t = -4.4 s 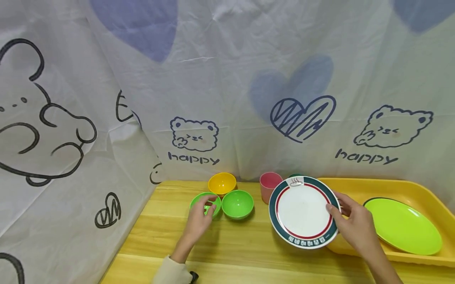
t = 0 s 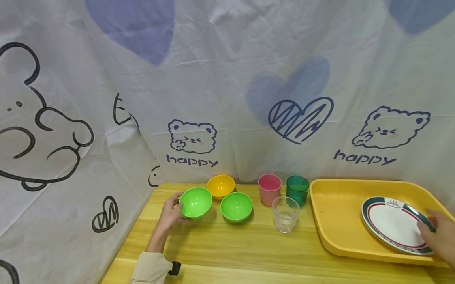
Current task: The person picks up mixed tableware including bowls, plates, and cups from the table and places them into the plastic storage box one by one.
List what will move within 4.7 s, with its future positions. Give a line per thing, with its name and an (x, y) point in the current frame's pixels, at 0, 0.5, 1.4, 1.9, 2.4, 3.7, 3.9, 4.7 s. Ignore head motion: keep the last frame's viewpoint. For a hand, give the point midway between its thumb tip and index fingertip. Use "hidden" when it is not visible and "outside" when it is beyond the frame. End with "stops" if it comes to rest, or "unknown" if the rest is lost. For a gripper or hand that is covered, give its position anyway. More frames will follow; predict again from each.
green bowl: (196, 203) (197, 198) (200, 194) (204, 194) (215, 196) (237, 205) (241, 208) (260, 220)
left hand: (185, 195) (186, 192) (189, 189) (192, 188) (203, 189) (224, 195) (228, 197) (244, 204)

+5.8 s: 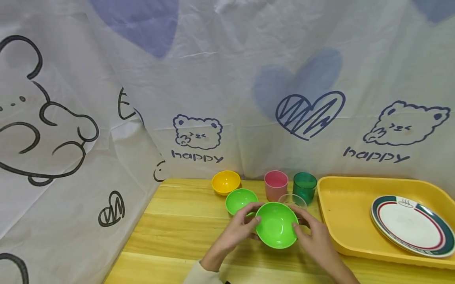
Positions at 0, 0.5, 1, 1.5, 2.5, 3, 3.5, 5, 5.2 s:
green bowl: (277, 226) (291, 221) (330, 212) (349, 194) (344, 193) hidden hidden (336, 193) (336, 193)
left hand: (260, 206) (256, 203) (236, 194) (231, 197) (231, 199) (231, 203) (228, 200) (224, 192) (225, 192)
right hand: (285, 210) (300, 204) (337, 197) (357, 183) (354, 188) unknown

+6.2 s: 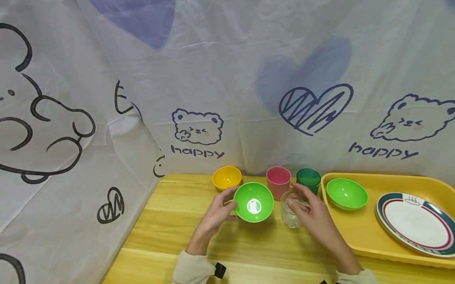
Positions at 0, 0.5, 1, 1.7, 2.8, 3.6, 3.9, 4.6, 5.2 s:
green bowl: (253, 202) (259, 207) (263, 209) (270, 208) (339, 180) (351, 187) (350, 191) stops
left hand: (237, 192) (243, 194) (246, 196) (252, 196) (221, 177) (217, 178) (216, 180) (214, 184) (210, 183)
right hand: (284, 189) (273, 195) (271, 198) (280, 194) (348, 168) (361, 177) (359, 181) (357, 186) (364, 185)

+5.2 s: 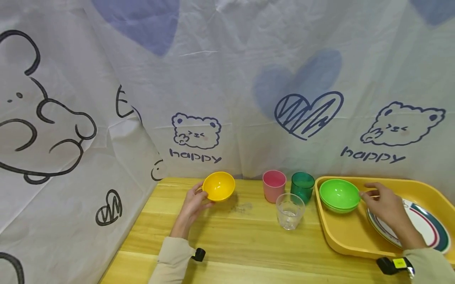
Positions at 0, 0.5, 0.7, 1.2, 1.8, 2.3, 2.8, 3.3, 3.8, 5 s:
yellow bowl: (219, 186) (221, 186) (221, 186) (223, 185) (226, 187) (233, 190) (241, 195) (249, 199) (256, 204) (265, 206)
left hand: (207, 186) (209, 184) (209, 184) (209, 184) (213, 185) (218, 187) (226, 189) (233, 193) (240, 197) (247, 197)
right hand: (355, 187) (347, 182) (344, 179) (335, 176) (326, 179) (311, 182) (293, 187) (281, 192) (275, 193) (273, 196)

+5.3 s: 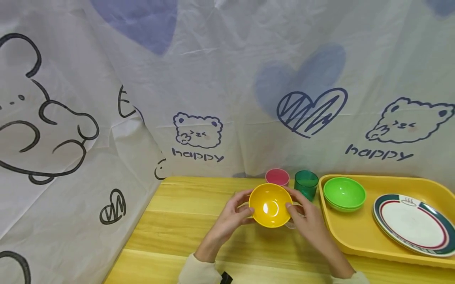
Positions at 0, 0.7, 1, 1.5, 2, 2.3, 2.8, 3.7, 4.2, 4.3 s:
yellow bowl: (270, 205) (324, 186) (349, 176) (351, 182) (347, 187) (345, 189) (340, 189) stops
clear glass cup: (290, 209) (290, 209) (290, 209) (293, 213) (290, 211) (289, 210) (286, 207) (282, 192) (275, 188) (274, 189)
left hand: (253, 196) (271, 198) (281, 200) (285, 202) (286, 201) (286, 201) (282, 199) (272, 187) (268, 183) (268, 184)
right hand: (281, 192) (332, 170) (356, 164) (359, 171) (358, 179) (356, 184) (361, 179) (345, 172) (331, 176) (329, 178)

